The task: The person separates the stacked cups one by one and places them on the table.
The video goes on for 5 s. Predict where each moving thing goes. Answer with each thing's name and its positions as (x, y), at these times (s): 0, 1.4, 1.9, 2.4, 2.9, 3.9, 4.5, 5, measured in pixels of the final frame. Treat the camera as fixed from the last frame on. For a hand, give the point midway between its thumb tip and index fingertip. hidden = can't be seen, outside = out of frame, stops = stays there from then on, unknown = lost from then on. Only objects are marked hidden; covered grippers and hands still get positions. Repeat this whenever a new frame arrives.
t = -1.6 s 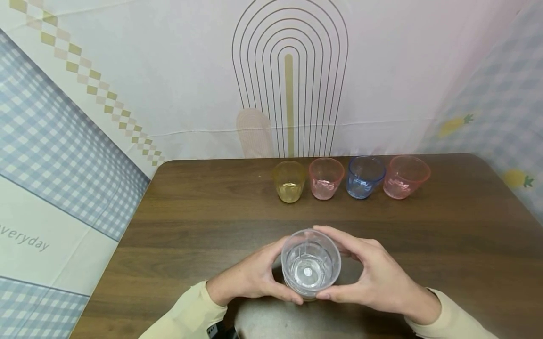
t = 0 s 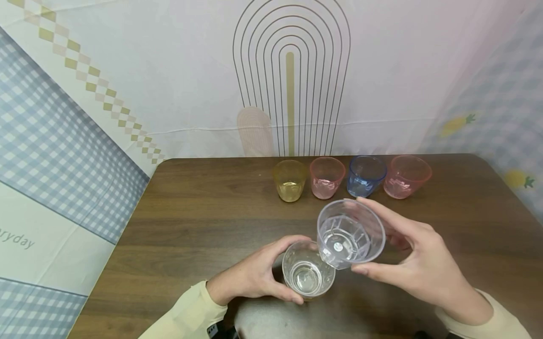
clear faceted cup: (350, 234) (375, 226) (392, 222) (402, 218) (413, 216) (419, 214) stops
right hand: (357, 237) (384, 221) (398, 216) (408, 211) (418, 208) (432, 209) (449, 207) (443, 208)

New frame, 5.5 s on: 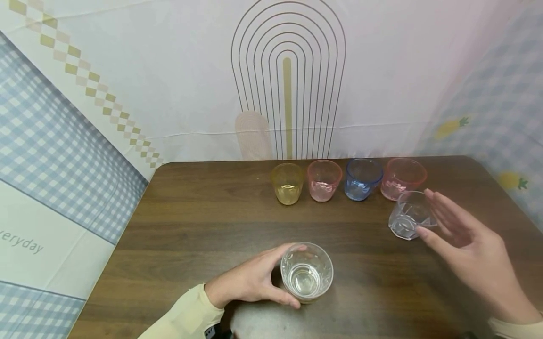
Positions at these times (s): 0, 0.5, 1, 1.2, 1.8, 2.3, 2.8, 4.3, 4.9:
right hand: (427, 213) (407, 216) (397, 220) (391, 221) (378, 226) (363, 234) (350, 244) (318, 268) (315, 269)

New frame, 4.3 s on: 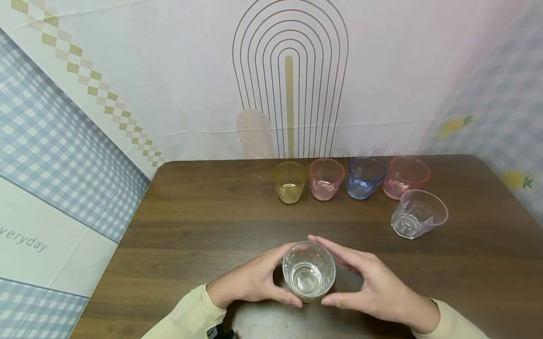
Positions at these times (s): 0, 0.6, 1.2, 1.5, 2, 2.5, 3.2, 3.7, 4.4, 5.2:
clear round cup: (309, 270) (308, 270) (308, 269) (310, 267) (314, 257) (324, 245) (349, 221) (365, 212) (370, 214) (370, 213)
yellow translucent cup: hidden hidden hidden hidden (302, 287) (305, 281) (306, 276) stops
right hand: (320, 268) (317, 269) (317, 267) (318, 265) (324, 255) (336, 243) (361, 219) (375, 207) (377, 207) (378, 210)

